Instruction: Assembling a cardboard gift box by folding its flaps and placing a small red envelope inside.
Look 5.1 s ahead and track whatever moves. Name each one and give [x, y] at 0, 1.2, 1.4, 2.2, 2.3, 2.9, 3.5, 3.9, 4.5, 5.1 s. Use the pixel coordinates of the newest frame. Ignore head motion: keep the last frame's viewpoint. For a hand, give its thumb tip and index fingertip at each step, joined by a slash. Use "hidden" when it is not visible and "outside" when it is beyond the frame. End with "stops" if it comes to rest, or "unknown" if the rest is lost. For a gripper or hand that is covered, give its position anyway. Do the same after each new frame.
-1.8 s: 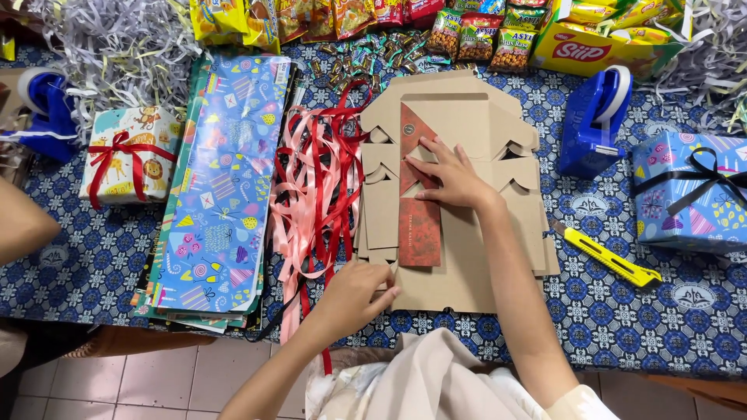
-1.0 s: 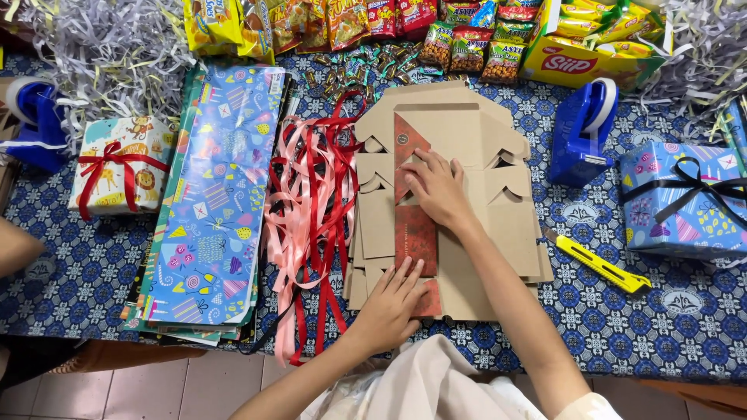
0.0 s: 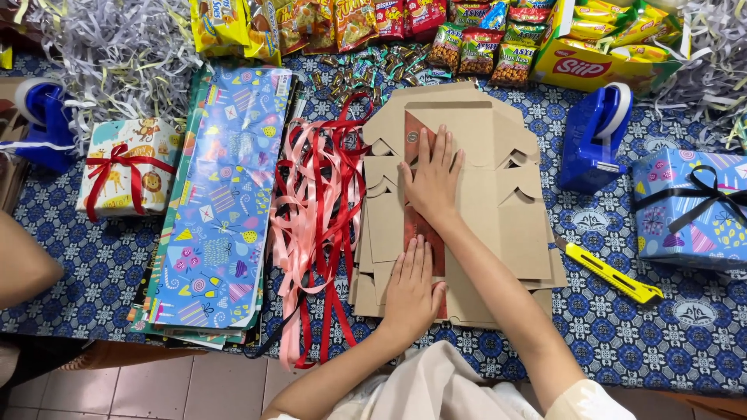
brown cardboard gift box with red printed exterior: [462, 210] [459, 192] [459, 190] [459, 190] [459, 191] [452, 196] [447, 197] stops
left hand: [444, 281]/[428, 244] [443, 250]/[418, 211] [435, 236]/[413, 201] [444, 252]/[420, 211] [444, 258]/[423, 217] [393, 231]/[385, 198] [406, 231]/[413, 206] [391, 220]/[392, 189] [388, 217]/[390, 190] [360, 203]/[371, 204]
right hand: [403, 164]/[425, 130] [395, 150]/[409, 126] [395, 151]/[408, 125] [390, 146]/[407, 116] [390, 145]/[407, 115] [435, 127]/[420, 115] [359, 160]/[374, 133] [422, 167]/[424, 128] [364, 332]/[387, 266] [404, 295]/[399, 270]

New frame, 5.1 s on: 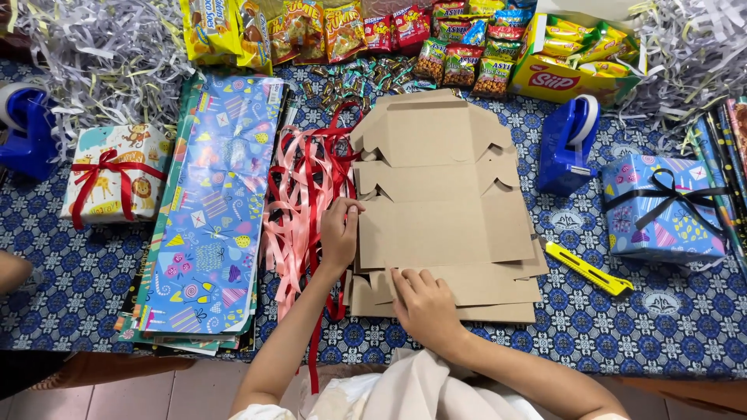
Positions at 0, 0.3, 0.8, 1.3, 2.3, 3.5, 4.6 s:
brown cardboard gift box with red printed exterior: [434, 204] [443, 202] [439, 207] [430, 216] [408, 186] [409, 176] [414, 169]
left hand: [352, 207]/[363, 208] [342, 203]/[348, 202] [404, 199]/[414, 207] [373, 224]/[391, 188] [429, 280]/[417, 270] [414, 219]/[426, 212] [424, 195]/[424, 196]
right hand: [397, 295]/[392, 270] [444, 290]/[443, 260] [440, 305]/[450, 271] [502, 259]/[508, 238] [482, 222]/[501, 187] [479, 198]/[479, 183] [495, 218]/[486, 221]

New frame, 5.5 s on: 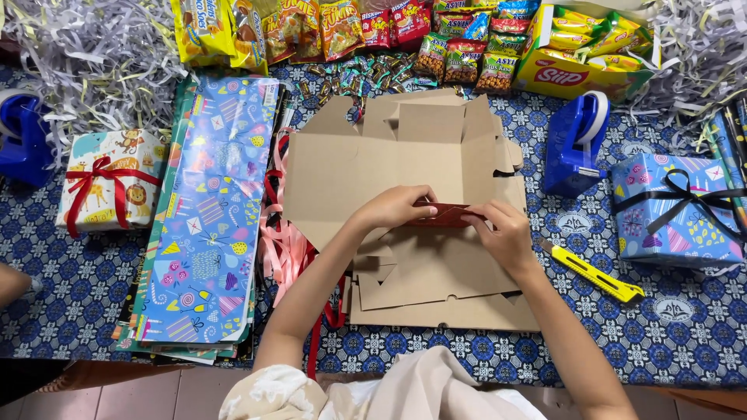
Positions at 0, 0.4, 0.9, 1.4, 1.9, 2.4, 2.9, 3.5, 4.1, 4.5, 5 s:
brown cardboard gift box with red printed exterior: [418, 170] [416, 170] [415, 169] [415, 167] [415, 170] [417, 168] [418, 168] [424, 163] stops
left hand: [436, 212]/[436, 209] [436, 201]/[435, 207] [435, 202]/[429, 204] [436, 197]/[434, 205] [361, 175]/[366, 168] [299, 184]/[292, 198] [351, 240]/[350, 225] [376, 217]/[380, 214] [386, 205]/[385, 214] [401, 209]/[399, 204] [411, 196]/[412, 203]
right hand: [465, 213]/[466, 213] [465, 210]/[470, 209] [455, 211]/[463, 207] [446, 205]/[450, 195] [444, 207]/[452, 207] stops

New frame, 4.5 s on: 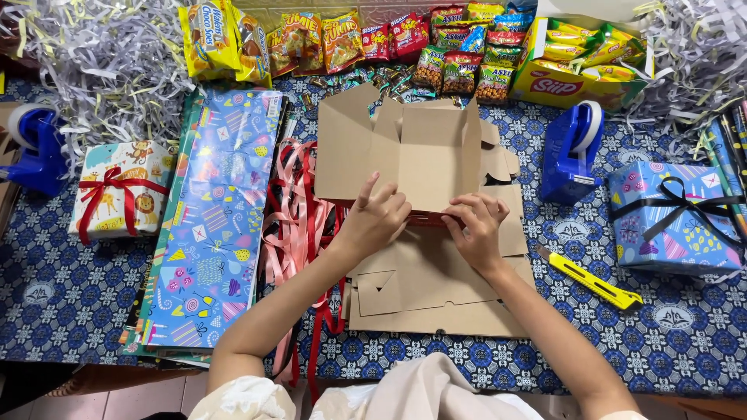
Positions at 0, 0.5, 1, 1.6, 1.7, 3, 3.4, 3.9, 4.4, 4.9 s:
brown cardboard gift box with red printed exterior: [425, 171] [425, 168] [430, 162] [430, 159] [430, 160] [426, 178] [436, 184] [440, 189] [443, 174] [441, 179]
left hand: [400, 217]/[397, 212] [408, 205]/[409, 211] [416, 194]/[420, 202] [458, 202]/[445, 210] [453, 202]/[447, 209] [400, 209]/[392, 200] [417, 202]/[354, 160] [406, 187]/[392, 172] [393, 121]/[380, 119] [405, 122]/[374, 96]
right hand: [442, 214]/[446, 213] [444, 212]/[446, 214] [445, 213]/[447, 216] [451, 212]/[452, 219] [452, 214]/[453, 220] [432, 242]/[436, 236] [425, 248]/[431, 244] [420, 260]/[424, 256] [446, 232]/[448, 217] [434, 229]/[436, 227]

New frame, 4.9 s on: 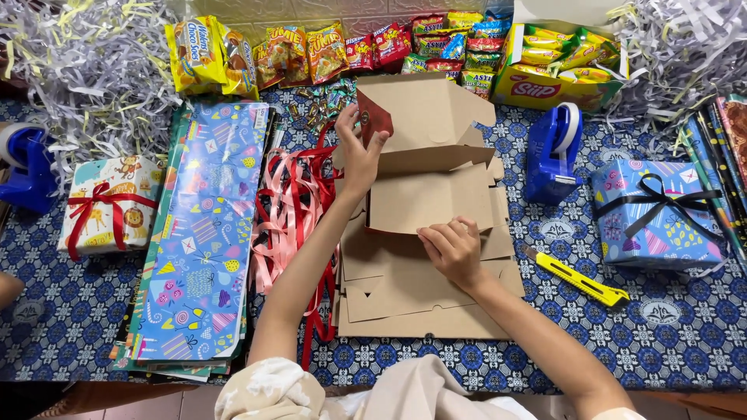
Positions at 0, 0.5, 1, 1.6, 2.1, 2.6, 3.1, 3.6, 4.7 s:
brown cardboard gift box with red printed exterior: [425, 184] [422, 188] [426, 200] [443, 203] [438, 208] [430, 193] [424, 163] stops
left hand: [387, 130]/[356, 106] [374, 163]/[375, 124] [390, 158]/[394, 124] [398, 193]/[403, 187] [401, 182]/[407, 177] [379, 252]/[388, 215] [398, 225]/[385, 213] [398, 198]/[385, 202] [397, 206]/[398, 198]
right hand: [420, 234]/[421, 231] [415, 242]/[417, 238] [420, 260]/[422, 255] [385, 240]/[392, 235] [441, 289]/[426, 251] [436, 235]/[434, 224] [417, 197]/[418, 194] stops

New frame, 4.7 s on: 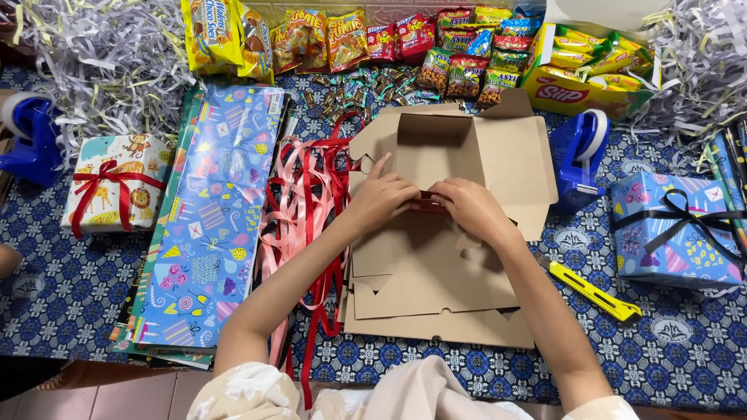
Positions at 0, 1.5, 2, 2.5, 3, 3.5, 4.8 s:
left hand: [412, 205]/[414, 197] [438, 213]/[427, 202] [434, 206]/[427, 201] [419, 210]/[438, 188] [424, 204]/[431, 200] [442, 193]/[430, 204] [448, 188]/[442, 184]
right hand: [435, 196]/[435, 198] [467, 202]/[455, 201] [489, 197]/[472, 176] [488, 198]/[467, 177] [492, 226]/[478, 213] [459, 219]/[461, 214] [447, 204]/[447, 183]

